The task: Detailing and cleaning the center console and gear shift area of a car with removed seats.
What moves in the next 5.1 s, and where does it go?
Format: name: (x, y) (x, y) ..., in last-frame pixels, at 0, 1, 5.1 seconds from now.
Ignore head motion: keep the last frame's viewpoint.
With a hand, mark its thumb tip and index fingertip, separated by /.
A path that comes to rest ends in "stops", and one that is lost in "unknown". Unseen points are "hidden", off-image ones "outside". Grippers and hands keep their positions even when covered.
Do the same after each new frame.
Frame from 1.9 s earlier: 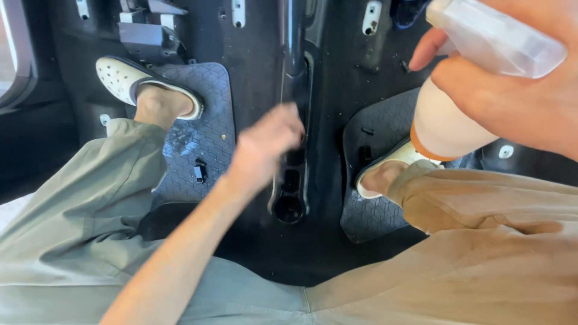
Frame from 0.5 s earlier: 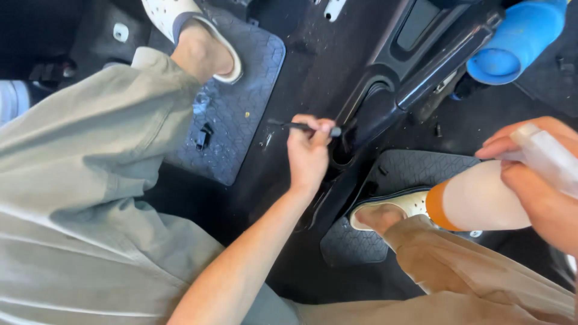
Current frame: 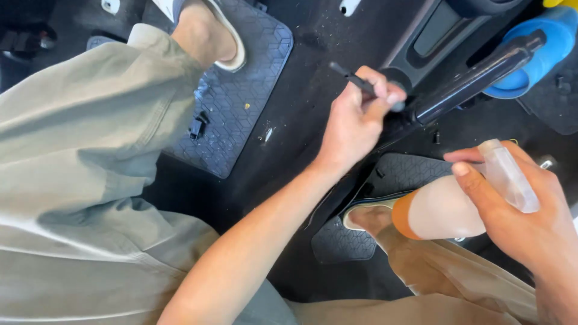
white spray bottle with orange base: (456, 203) (459, 206) (452, 126)
black detailing brush: (368, 88) (376, 89) (435, 85)
left hand: (383, 99)/(372, 100) (378, 103)/(379, 106) (433, 86)/(430, 77)
right hand: (457, 174)/(453, 163) (461, 190)/(451, 179) (422, 104)/(413, 97)

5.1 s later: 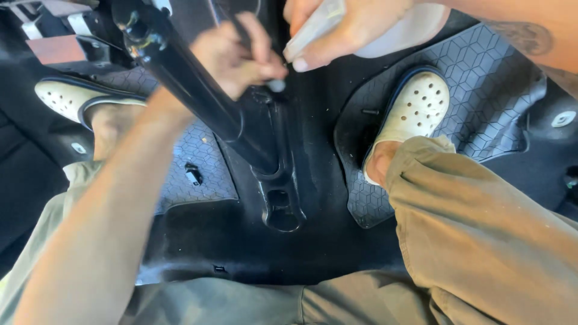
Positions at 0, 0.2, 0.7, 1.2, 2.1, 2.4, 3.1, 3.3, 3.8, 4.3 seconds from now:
white spray bottle with orange base: (384, 25) (387, 27) (396, 31) (406, 36) (423, 39) (452, 36) (400, 102) (399, 82) (423, 89) (413, 90)
black detailing brush: (253, 50) (223, 42) (221, 46) (189, 162) (278, 24) (287, 23) outside (162, 111) (230, 183) (316, 157)
left hand: (250, 54)/(234, 52) (251, 59)/(234, 56) (232, 69)/(221, 66) (224, 139)/(205, 141) (286, 61)/(282, 49) (290, 85)/(287, 76) outside (124, 73)/(143, 57) (227, 218)/(250, 201) (256, 167)/(294, 142)

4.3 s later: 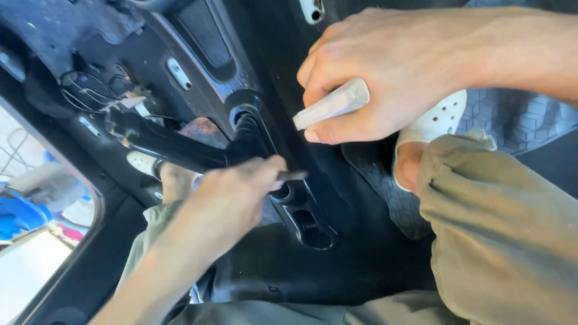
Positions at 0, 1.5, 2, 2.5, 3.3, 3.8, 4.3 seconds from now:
white spray bottle with orange base: (343, 101) outside (321, 323) (260, 310) (245, 273) (240, 252) (223, 235)
black detailing brush: (284, 177) (269, 226) (183, 265) outside outside outside outside
left hand: (232, 195)/(259, 168) (274, 213)/(269, 227) (198, 255)/(188, 267) outside outside outside outside
right hand: (320, 136)/(335, 118) outside (298, 298)/(313, 293) (242, 297)/(255, 290) (255, 263)/(262, 257) (244, 244)/(255, 233) (209, 226)/(218, 220)

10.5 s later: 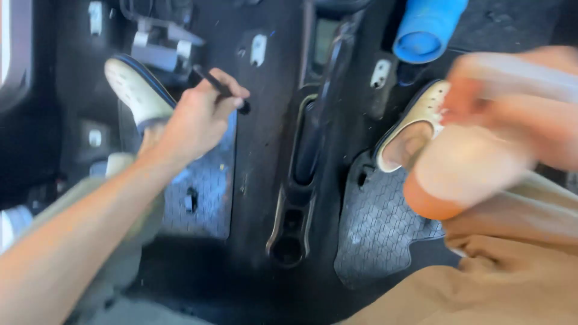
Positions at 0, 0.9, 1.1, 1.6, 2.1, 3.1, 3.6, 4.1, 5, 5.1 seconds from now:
white spray bottle with orange base: (474, 158) (380, 105) (378, 112) (396, 90) (394, 86) (385, 87) (382, 88) (387, 81) stops
black detailing brush: (221, 89) (298, 34) (303, 37) (316, 44) (312, 56) (320, 64) (346, 27) (327, 66) (331, 45) (329, 48)
left hand: (235, 102)/(234, 98) (305, 40)/(307, 36) (310, 80)/(324, 71) (313, 42)/(326, 32) (313, 63)/(321, 55) (309, 68)/(321, 65) (343, 23)/(347, 18) (321, 65)/(327, 65) (316, 42)/(335, 30) (311, 76)/(334, 65)
right hand: (522, 116)/(500, 128) (363, 73)/(363, 79) (362, 81)/(361, 87) (386, 72)/(382, 75) (388, 70)/(383, 72) (377, 70)/(372, 69) (375, 70)/(369, 69) (383, 65)/(377, 63) (378, 70)/(372, 68) (380, 69)/(375, 68)

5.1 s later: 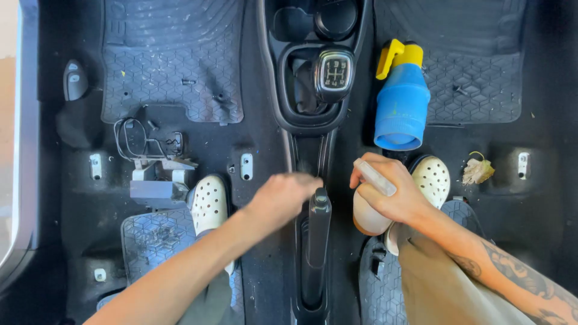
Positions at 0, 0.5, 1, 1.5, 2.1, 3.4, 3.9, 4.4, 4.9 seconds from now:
white spray bottle with orange base: (372, 203) (372, 203) (371, 208) (372, 195) (375, 197) (384, 231) (408, 217) (405, 221) (401, 223)
black detailing brush: (309, 172) (304, 187) (299, 201) (303, 151) hidden (320, 137) hidden hidden hidden
left hand: (297, 197)/(317, 183) (310, 177)/(317, 171) (299, 198)/(305, 197) (300, 149)/(306, 147) (307, 163)/(322, 162) (333, 151)/(331, 141) (369, 140)/(363, 151) (354, 174)/(356, 171) (358, 163)/(353, 165)
right hand: (361, 189)/(357, 187) (362, 190)/(356, 187) (367, 193)/(360, 189) (368, 184)/(361, 179) (366, 181)/(361, 178) (378, 205)/(378, 210) (413, 208)/(401, 204) (409, 220)/(394, 214) (405, 225)/(389, 219)

